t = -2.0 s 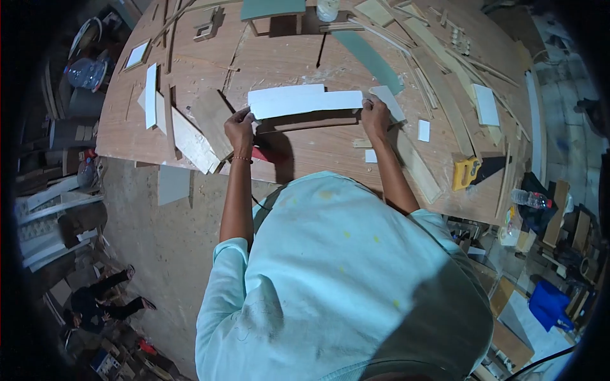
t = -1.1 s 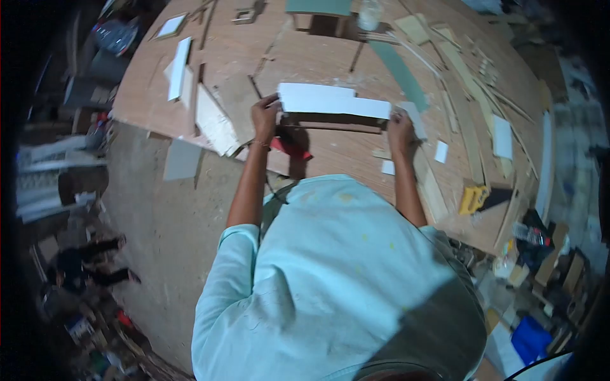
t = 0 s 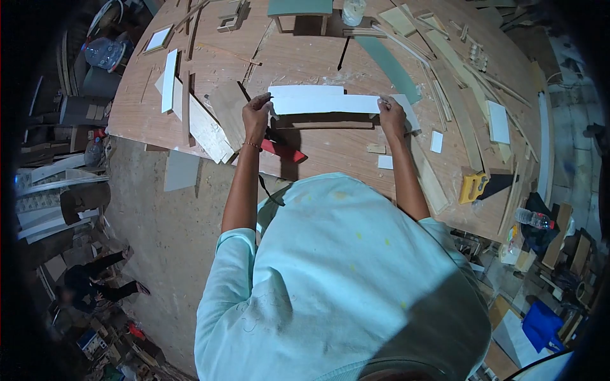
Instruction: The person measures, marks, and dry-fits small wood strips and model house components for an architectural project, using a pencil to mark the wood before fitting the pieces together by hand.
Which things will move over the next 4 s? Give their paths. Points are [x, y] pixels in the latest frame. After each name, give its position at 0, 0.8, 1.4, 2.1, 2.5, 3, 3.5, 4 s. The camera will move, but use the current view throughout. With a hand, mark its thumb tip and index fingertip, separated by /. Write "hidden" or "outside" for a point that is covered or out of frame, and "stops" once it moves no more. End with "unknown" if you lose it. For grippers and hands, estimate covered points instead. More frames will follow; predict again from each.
long white wood strip: [326, 103] [333, 108] [323, 100] [316, 116] [327, 115] [326, 108] stops
short dark pencil: [386, 104] [396, 88] [362, 74] [377, 116] [387, 117] [388, 109] [387, 102] [388, 103]
left hand: [269, 103]/[269, 94] [285, 122]/[284, 107] [319, 104]/[313, 107] [297, 120]/[299, 125] [280, 123]/[281, 124] [271, 118]/[271, 115] [271, 112]/[265, 110] [269, 112]/[266, 110]
right hand: [379, 100]/[381, 97] [383, 85]/[381, 83] [347, 76]/[353, 64] [357, 125]/[374, 110] [377, 118]/[380, 112] [377, 108]/[380, 104] [375, 101]/[382, 101] [377, 100]/[382, 100]

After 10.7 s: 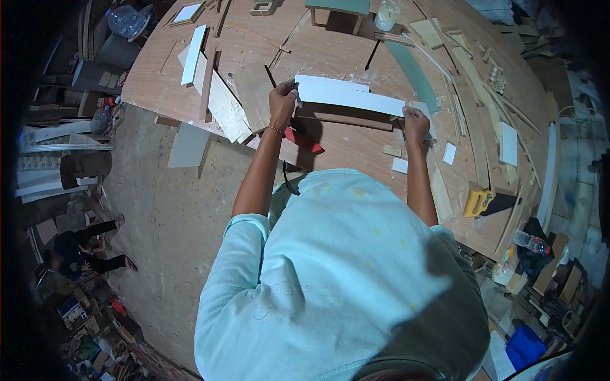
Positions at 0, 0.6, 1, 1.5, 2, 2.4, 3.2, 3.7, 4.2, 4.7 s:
long white wood strip: [353, 98] [344, 97] [336, 87] [314, 79] [286, 76] [284, 78] [283, 75] [286, 75] [290, 76] [292, 71]
left hand: [294, 91]/[294, 80] [295, 92]/[292, 83] [293, 96]/[292, 86] [291, 109]/[288, 99] [297, 107]/[287, 96] [297, 107]/[288, 97] [297, 106]/[291, 94] [297, 107]/[290, 95] [298, 107]/[290, 96] [299, 98]/[290, 87]
right hand: [404, 108]/[405, 108] [398, 102]/[407, 99] [350, 100]/[358, 86] [316, 105]/[318, 82] [310, 103]/[305, 81] [315, 108]/[308, 85] [310, 105]/[307, 85] [306, 104]/[310, 86] [311, 109]/[310, 87] [310, 109]/[309, 85]

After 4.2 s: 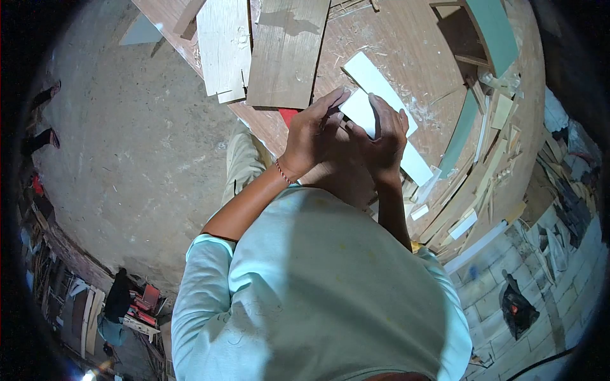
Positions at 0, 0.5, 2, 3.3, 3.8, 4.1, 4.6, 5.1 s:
long white wood strip: [387, 136] [388, 136] [400, 150] stops
short dark pencil: hidden hidden hidden hidden [436, 162] [398, 145] [256, 48] outside
left hand: [338, 116]/[339, 91] [349, 110]/[350, 84] [372, 139]/[416, 125] [381, 144]/[411, 129] [391, 174]/[414, 159] [340, 153]/[362, 134] [220, 57]/[214, 32] outside
right hand: [349, 124]/[372, 97] [348, 125]/[374, 97] [401, 176]/[429, 159] [417, 136]/[424, 126] [428, 157]/[437, 150] [385, 136]/[398, 123] [232, 41]/[245, 28] outside

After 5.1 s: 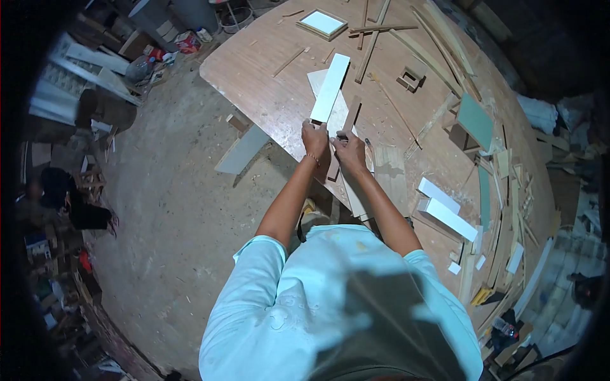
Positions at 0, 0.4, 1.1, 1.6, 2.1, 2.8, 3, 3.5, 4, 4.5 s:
long white wood strip: [453, 219] [453, 219] [453, 219] [453, 219] [447, 216] [470, 211] stops
wider glossy white wood strip: [330, 89] [330, 88] [387, 139] [427, 187] [418, 196] [446, 211] [446, 208] [450, 212] stops
left hand: [326, 124]/[311, 120] [314, 110]/[315, 111] [385, 154]/[381, 149] [434, 203]/[432, 201] [417, 206]/[414, 202] [450, 223]/[449, 222] [456, 226]/[454, 225] [428, 218]/[425, 214] [421, 208]/[418, 201] [421, 206]/[419, 199]
right hand: [334, 140]/[339, 135] [330, 134]/[342, 131] [410, 173]/[407, 169] [459, 212]/[453, 206] [449, 230]/[457, 210] [474, 223]/[479, 212] [460, 238]/[468, 217] [465, 240]/[472, 220] [459, 238]/[466, 219] [464, 233]/[473, 216]

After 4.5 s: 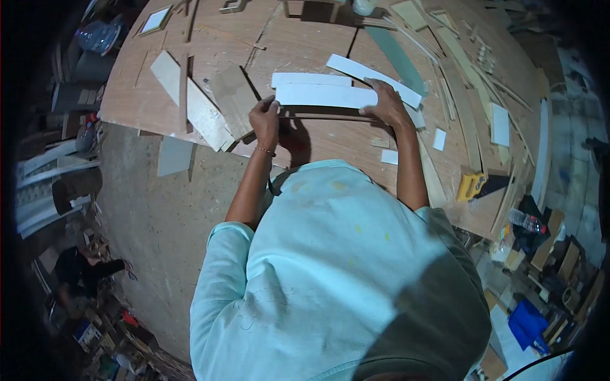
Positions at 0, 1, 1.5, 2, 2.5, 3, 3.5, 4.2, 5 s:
left hand: [276, 102]/[273, 97] [273, 93]/[272, 88] [274, 93]/[274, 88] [273, 93]/[272, 85] [276, 92]/[276, 85] [278, 94]/[280, 88] [275, 92]/[275, 89] [274, 94]/[276, 89] [277, 90]/[276, 86]
right hand: [365, 104]/[368, 79] [387, 96]/[390, 93] stops

